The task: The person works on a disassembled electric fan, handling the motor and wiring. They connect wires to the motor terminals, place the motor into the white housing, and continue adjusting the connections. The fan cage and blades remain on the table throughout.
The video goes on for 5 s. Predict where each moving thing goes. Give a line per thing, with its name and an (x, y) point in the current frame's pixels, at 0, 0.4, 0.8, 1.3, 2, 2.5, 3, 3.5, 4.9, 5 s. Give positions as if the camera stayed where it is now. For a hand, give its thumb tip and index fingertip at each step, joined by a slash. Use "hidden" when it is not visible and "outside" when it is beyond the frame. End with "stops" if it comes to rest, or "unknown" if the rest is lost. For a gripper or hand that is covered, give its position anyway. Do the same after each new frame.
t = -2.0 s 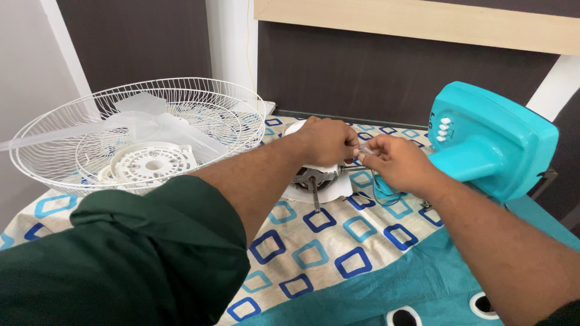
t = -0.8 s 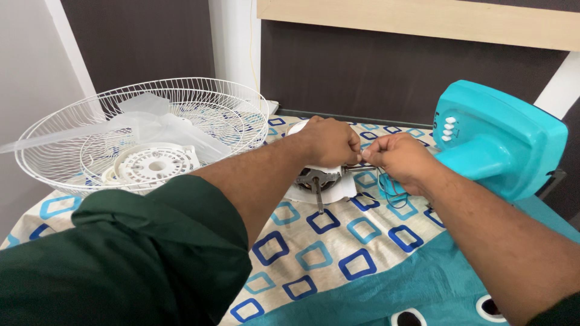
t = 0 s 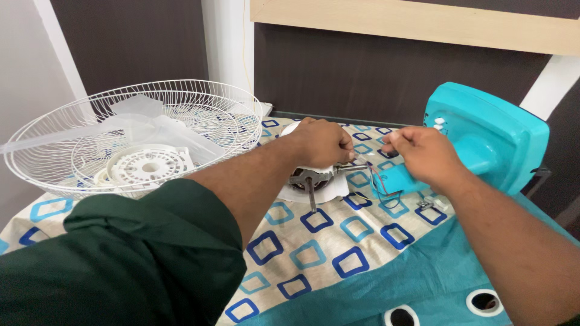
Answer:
left hand: (352, 159)/(348, 162) (351, 166)/(351, 163) (347, 170)/(351, 165) (349, 169)/(349, 164) (348, 159)/(350, 158) (346, 157)/(350, 155) (356, 169)/(355, 167) stops
right hand: (390, 138)/(384, 140) (382, 188)/(367, 169) (374, 201)/(368, 190) (365, 186)/(370, 179) (375, 169)/(368, 164) (388, 137)/(383, 129) (375, 162)/(367, 157) (370, 181)/(371, 176) (367, 171)/(367, 179) (366, 170)/(366, 179)

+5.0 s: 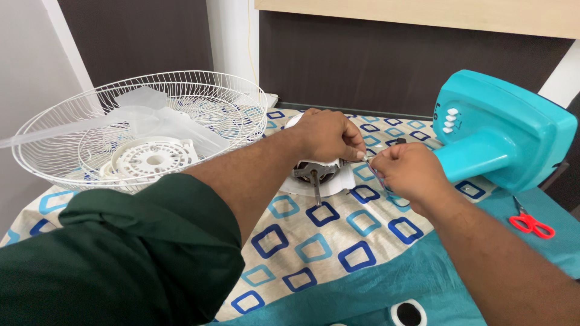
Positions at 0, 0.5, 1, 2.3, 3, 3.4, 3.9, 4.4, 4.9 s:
right hand: (372, 163)/(372, 172) (367, 164)/(366, 172) (368, 158)/(367, 159) (369, 160)/(368, 160) (372, 151)/(381, 143) (368, 152)/(378, 142) (372, 154)/(371, 161) (369, 157)/(368, 160) (367, 151)/(367, 158)

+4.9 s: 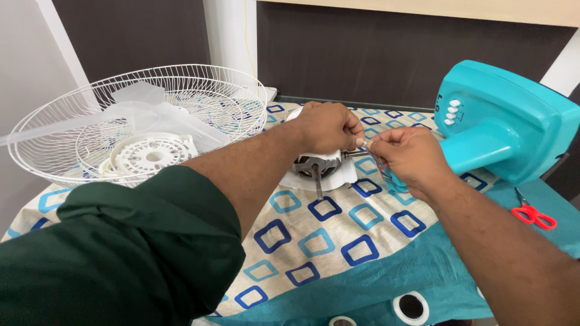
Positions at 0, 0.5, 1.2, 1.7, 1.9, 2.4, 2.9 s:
bundle of thin colored wires: (381, 167) (381, 165) (380, 166) (379, 166) (377, 166) (375, 180) (375, 180)
left hand: (360, 147)/(357, 148) (361, 145)/(357, 146) (361, 145)/(358, 146) (365, 147)/(359, 146) (362, 148)/(364, 131) (384, 145)/(385, 128) (389, 202)/(359, 201)
right hand: (369, 144)/(368, 152) (374, 148)/(373, 154) (370, 146)/(369, 151) (403, 138)/(402, 131) (466, 151)/(485, 152) (441, 158)/(439, 168) (440, 158)/(437, 165)

